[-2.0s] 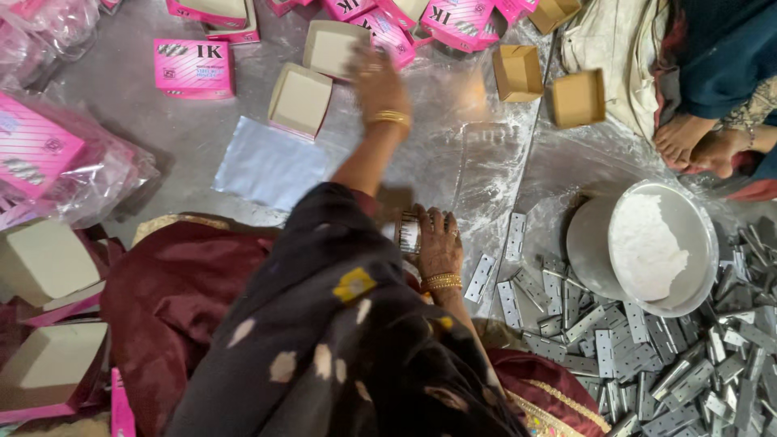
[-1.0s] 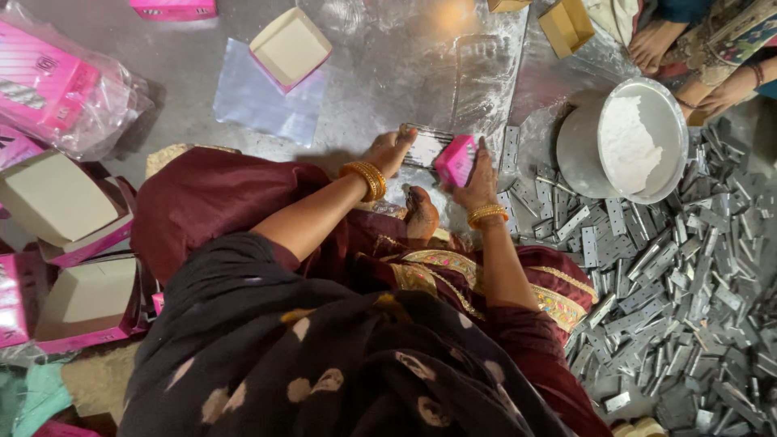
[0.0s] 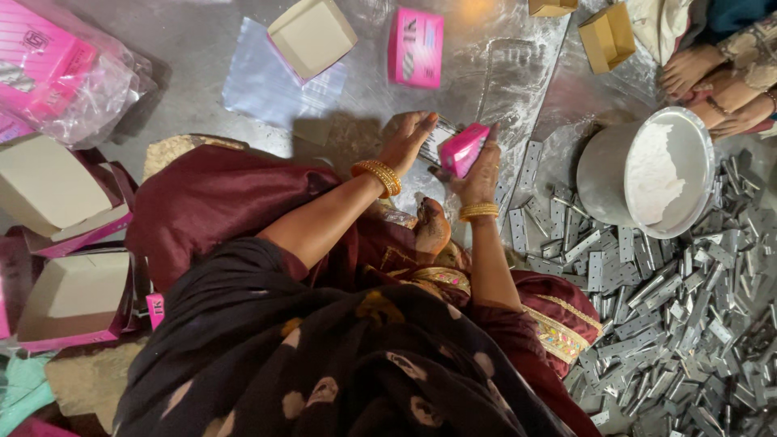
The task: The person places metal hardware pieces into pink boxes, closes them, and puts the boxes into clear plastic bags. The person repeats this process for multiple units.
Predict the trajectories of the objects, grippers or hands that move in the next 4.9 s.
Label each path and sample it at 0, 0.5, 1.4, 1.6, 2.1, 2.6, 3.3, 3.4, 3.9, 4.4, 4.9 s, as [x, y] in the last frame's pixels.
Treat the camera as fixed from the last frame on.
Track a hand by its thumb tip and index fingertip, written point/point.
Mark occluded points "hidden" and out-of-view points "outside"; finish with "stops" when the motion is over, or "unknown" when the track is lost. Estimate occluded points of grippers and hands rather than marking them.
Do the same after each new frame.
pink IK box: [464, 149] [436, 138] [442, 148] [442, 145] [440, 159] [441, 154] [452, 170] stops
pink IK box: [416, 49] [416, 49] [416, 49] [416, 49] [396, 53] [412, 47] stops
clear plastic bag: hidden hidden hidden hidden hidden [290, 67] [305, 78] [303, 77] [332, 66] [520, 130] [516, 159]
left hand: [431, 119]/[427, 115] [429, 116]/[430, 113] [422, 109]/[419, 113] [424, 110]/[422, 122] [423, 102]/[401, 82] [331, 89]/[296, 53] [346, 131]/[332, 111] [342, 136]/[330, 113] [350, 85]/[341, 78] [499, 200]/[508, 185] [512, 138]/[490, 124]
right hand: [432, 172]/[502, 124] [416, 167]/[464, 99] [424, 134]/[444, 95] [418, 145]/[433, 109] [430, 189]/[466, 136] [432, 188]/[472, 145] [467, 189]/[485, 159] [476, 192]/[486, 165] [470, 162]/[452, 153] [519, 152]/[520, 144] [543, 163]/[549, 151]

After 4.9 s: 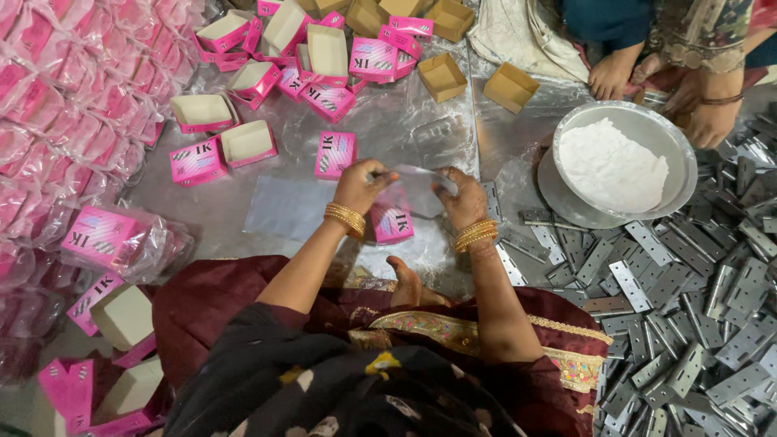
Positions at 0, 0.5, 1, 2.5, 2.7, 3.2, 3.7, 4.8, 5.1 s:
clear plastic bag: [413, 192] [425, 200] [423, 220] [426, 217] [426, 216] [415, 227] [414, 230] [396, 231] [390, 226]
left hand: [400, 179]/[388, 177] [426, 184]/[407, 182] [423, 190]/[411, 188] [428, 186]/[414, 188] [430, 189]/[416, 187] [428, 189]/[404, 200] [413, 173]/[406, 181] [366, 201]/[373, 197] [370, 199]/[371, 200]
right hand: [435, 185]/[433, 175] [441, 179]/[441, 174] [437, 187]/[436, 172] [439, 185]/[436, 156] [443, 185]/[439, 160] [444, 201]/[432, 167] [437, 196]/[435, 179] [421, 207]/[418, 214] [421, 217]/[415, 217]

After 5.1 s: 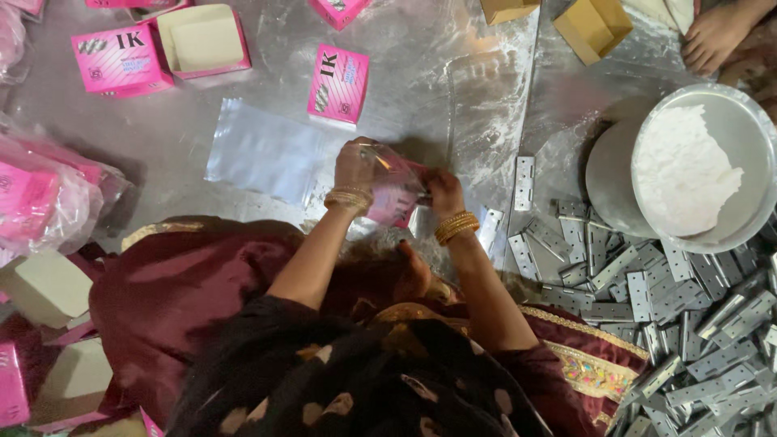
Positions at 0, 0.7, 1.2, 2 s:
pink IK box: [393, 194] [397, 165] [397, 163] [403, 159]
clear plastic bag: [395, 186] [396, 168] [393, 158] [409, 145]
left hand: [376, 151]/[375, 151] [375, 132]/[382, 135] [370, 144]/[373, 134] [370, 157]/[375, 148]

